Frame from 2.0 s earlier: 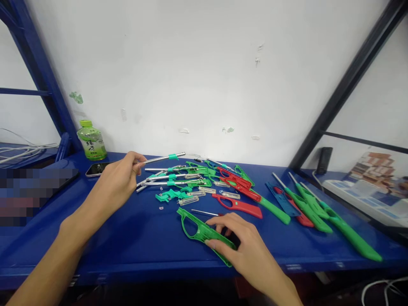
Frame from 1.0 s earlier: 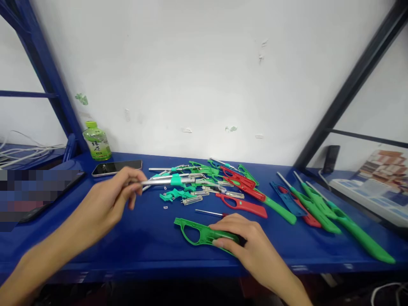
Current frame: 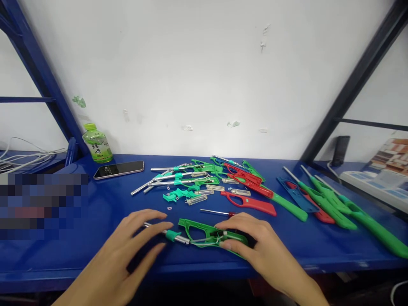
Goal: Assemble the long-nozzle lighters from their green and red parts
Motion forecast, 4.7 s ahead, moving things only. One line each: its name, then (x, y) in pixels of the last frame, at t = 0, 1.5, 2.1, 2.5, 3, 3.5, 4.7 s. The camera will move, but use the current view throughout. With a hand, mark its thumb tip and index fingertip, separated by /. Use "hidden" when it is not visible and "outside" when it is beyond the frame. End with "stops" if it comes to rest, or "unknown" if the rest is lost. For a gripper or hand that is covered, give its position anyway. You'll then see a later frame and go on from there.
green lighter casing half: (212, 235) (212, 242) (213, 246) (214, 244) (214, 244) (211, 242) (212, 239)
metal nozzle tube with teal collar: (168, 233) (161, 228) (160, 230) stops
left hand: (160, 241)/(168, 223) (162, 231)/(171, 230) stops
right hand: (218, 242)/(212, 230) (216, 248)/(211, 236) (219, 241)/(214, 239) (221, 236)/(214, 235) (220, 240)/(215, 238) (220, 244)/(213, 247) (221, 241)/(213, 242)

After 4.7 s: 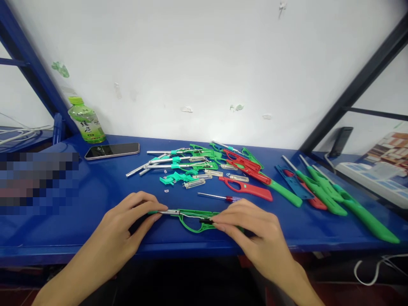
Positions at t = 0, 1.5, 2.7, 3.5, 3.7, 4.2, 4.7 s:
metal nozzle tube with teal collar: (154, 212) (150, 210) (139, 207) (142, 207) (141, 206) (148, 208) (151, 209)
teal plastic trigger: (167, 179) (167, 179) (190, 217) (194, 221) (194, 220) (200, 223) (202, 223)
left hand: (161, 213)/(167, 210) (163, 183)/(164, 178) (186, 222)/(195, 227) (182, 216)/(187, 220) (183, 213)/(188, 217) (190, 215)/(195, 220) (192, 217)/(196, 222)

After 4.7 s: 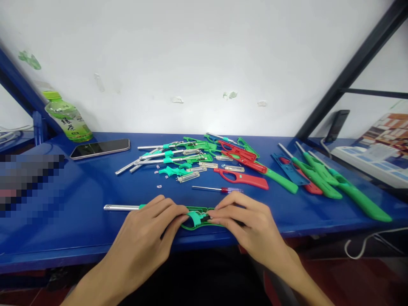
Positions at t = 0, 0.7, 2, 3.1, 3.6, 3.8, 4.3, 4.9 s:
metal nozzle tube with teal collar: (140, 207) (143, 203) (129, 204) (133, 204) (145, 205) (145, 204) (148, 200) (148, 199)
left hand: (184, 212)/(189, 216) (180, 211)/(189, 212) (177, 206)/(186, 207) (181, 206)/(187, 206) (190, 221)/(198, 215) (188, 219)/(199, 216) (186, 219)/(200, 213) (190, 216)/(197, 208)
right hand: (214, 215)/(206, 218) (209, 221)/(203, 209) (199, 220)/(194, 211) (201, 220)/(191, 209) (214, 219)/(208, 221) (213, 219)/(207, 221) (213, 222)/(207, 223) (214, 219)/(210, 225)

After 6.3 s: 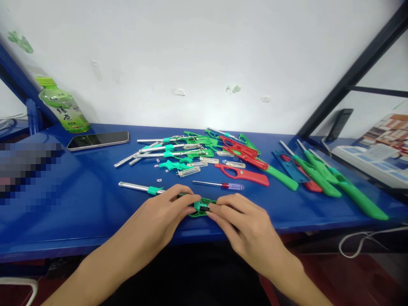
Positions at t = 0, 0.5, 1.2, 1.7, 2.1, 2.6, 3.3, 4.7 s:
green lighter casing half: (206, 207) (206, 207) (208, 208) (207, 209) (207, 207) (205, 208) (205, 217) (200, 220)
metal nozzle tube with teal collar: (149, 190) (148, 190) (148, 191) (148, 192) (148, 191) (145, 195) stops
teal plastic trigger: (198, 206) (199, 205) (199, 206) (198, 206) (196, 204) (196, 206) (194, 216) (193, 218)
left hand: (192, 205)/(201, 201) (194, 202)/(205, 204) (194, 204)/(202, 204) (192, 208)/(199, 206) (192, 206)/(198, 191) (193, 210)/(198, 199) (188, 221)/(193, 212) (188, 221)/(193, 215)
right hand: (213, 213)/(207, 216) (214, 213)/(208, 216) (214, 216)/(207, 212) (212, 204)/(205, 213) (208, 203)/(207, 211) (200, 218)/(198, 201) (207, 213)/(200, 211) (203, 211)/(213, 221)

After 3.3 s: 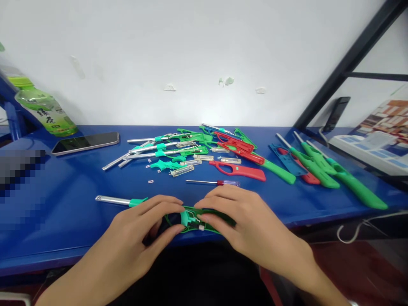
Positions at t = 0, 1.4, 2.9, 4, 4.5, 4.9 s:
metal nozzle tube with teal collar: (132, 202) (133, 202) (131, 202) (131, 202) (131, 210) (106, 212)
teal plastic trigger: (187, 218) (186, 220) (186, 215) (189, 217) (191, 210) (190, 212)
left hand: (181, 224)/(186, 214) (180, 224)/(186, 217) (177, 217)/(190, 211) (163, 234)/(190, 211) (165, 225)/(195, 204) (168, 211)/(181, 208)
right hand: (200, 215)/(193, 213) (197, 212)/(207, 222) (202, 220)/(199, 225) (207, 224)/(203, 226) (197, 235)/(187, 219) (197, 235)/(191, 200)

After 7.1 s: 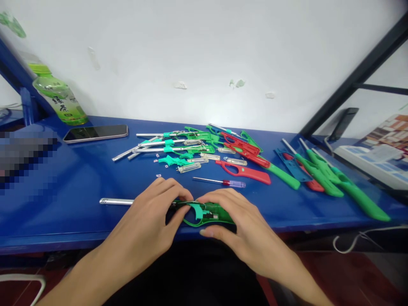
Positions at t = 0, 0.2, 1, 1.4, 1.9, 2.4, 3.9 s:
metal nozzle tube with teal collar: (131, 202) (131, 202) (138, 205) (140, 204) stops
left hand: (187, 202)/(191, 207) (186, 202)/(190, 208) (192, 224)/(203, 218) (191, 224)/(203, 218) (190, 224)/(202, 219) (191, 223)/(203, 215) (197, 216)/(200, 218)
right hand: (202, 228)/(197, 207) (202, 228)/(198, 208) (203, 229)/(199, 207) (205, 228)/(202, 209) (205, 228)/(203, 211) (208, 223)/(203, 206) (209, 218)/(203, 202)

